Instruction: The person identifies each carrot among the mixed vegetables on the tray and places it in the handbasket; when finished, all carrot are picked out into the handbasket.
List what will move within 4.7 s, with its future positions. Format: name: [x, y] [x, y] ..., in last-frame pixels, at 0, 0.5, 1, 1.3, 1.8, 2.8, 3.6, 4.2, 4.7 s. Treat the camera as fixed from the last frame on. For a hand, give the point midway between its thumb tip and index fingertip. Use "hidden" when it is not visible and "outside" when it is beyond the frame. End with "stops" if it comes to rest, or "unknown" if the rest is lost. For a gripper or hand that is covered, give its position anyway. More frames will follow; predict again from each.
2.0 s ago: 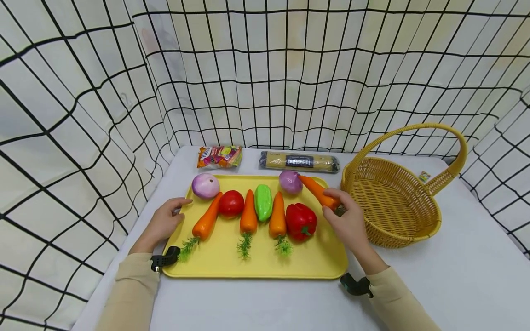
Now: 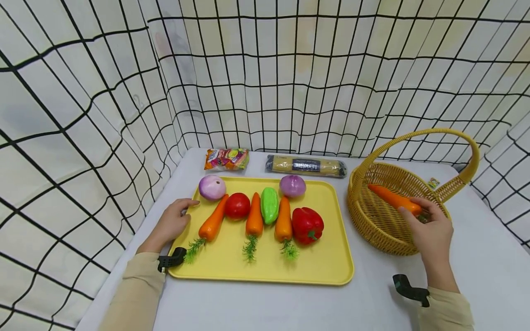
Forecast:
orange carrot with green leaves: [395, 200] [382, 209] [377, 211] stops
right hand: [395, 202] [380, 210] [379, 212] [383, 207] [374, 206] [317, 224] [273, 218] [264, 227] [269, 226]

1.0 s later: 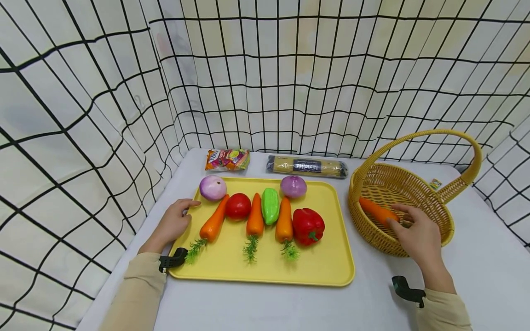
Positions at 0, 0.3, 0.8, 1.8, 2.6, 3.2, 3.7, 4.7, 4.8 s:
right hand: [380, 213] [385, 208] [375, 206] [318, 225] [273, 219] [264, 227] [270, 227] [278, 233] [279, 231]

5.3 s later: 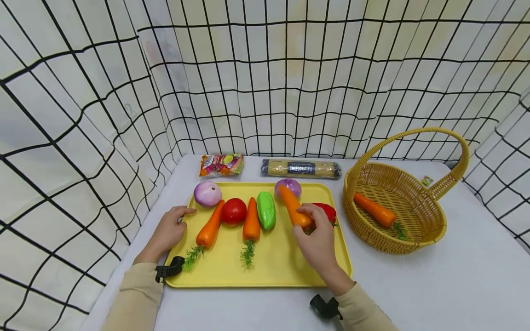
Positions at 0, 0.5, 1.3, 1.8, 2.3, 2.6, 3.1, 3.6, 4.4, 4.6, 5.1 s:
orange carrot with green leaves: [294, 208] [313, 199] [346, 198] [356, 199] [378, 204] [391, 204] [400, 197] [389, 203] stops
right hand: [287, 217] [306, 208] [352, 202] [362, 201] [391, 198] [409, 198] [404, 198] [399, 201] [391, 203] [393, 201] [362, 205]

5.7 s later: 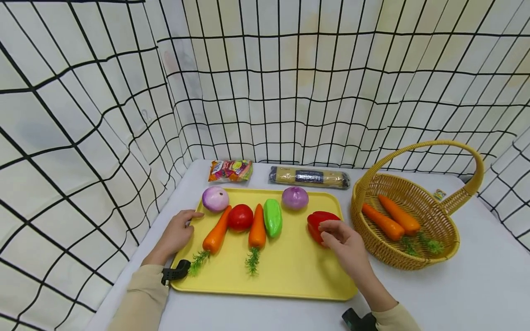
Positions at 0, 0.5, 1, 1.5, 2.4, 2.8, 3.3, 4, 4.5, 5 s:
orange carrot with green leaves: [258, 228] [258, 228] [258, 228] [255, 229] [260, 230] [265, 231] [282, 220] [319, 216] [343, 209] [372, 207]
right hand: [310, 230] [278, 236] [252, 239] [242, 242] [241, 245] [252, 243] [274, 232] [316, 220] [345, 214] [378, 209]

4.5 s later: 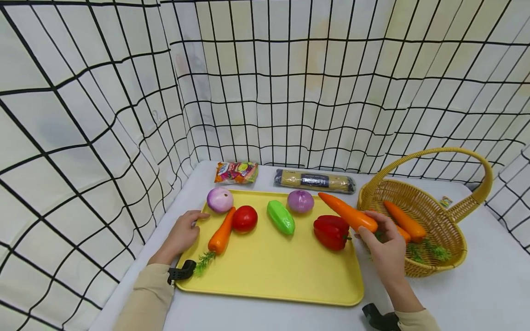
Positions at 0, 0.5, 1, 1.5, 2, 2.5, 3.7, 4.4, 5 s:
orange carrot with green leaves: [349, 213] [378, 212] [402, 217] [418, 216] [407, 218] [402, 220] stops
right hand: [351, 219] [385, 214] [414, 215] [428, 216] [407, 218] [401, 220] [414, 214] [349, 225] [286, 238]

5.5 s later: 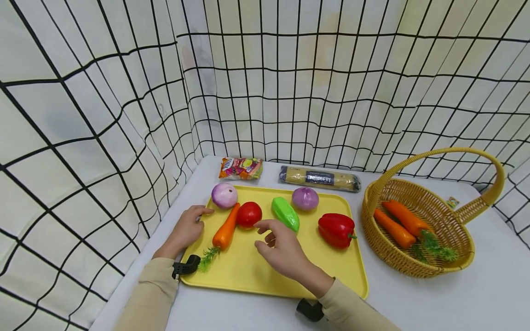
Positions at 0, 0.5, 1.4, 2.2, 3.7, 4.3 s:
orange carrot with green leaves: [226, 228] [226, 228] [227, 226] [228, 231] [271, 234] [298, 233]
right hand: [245, 233] [225, 240] [209, 235] [208, 244] [265, 238] [293, 238]

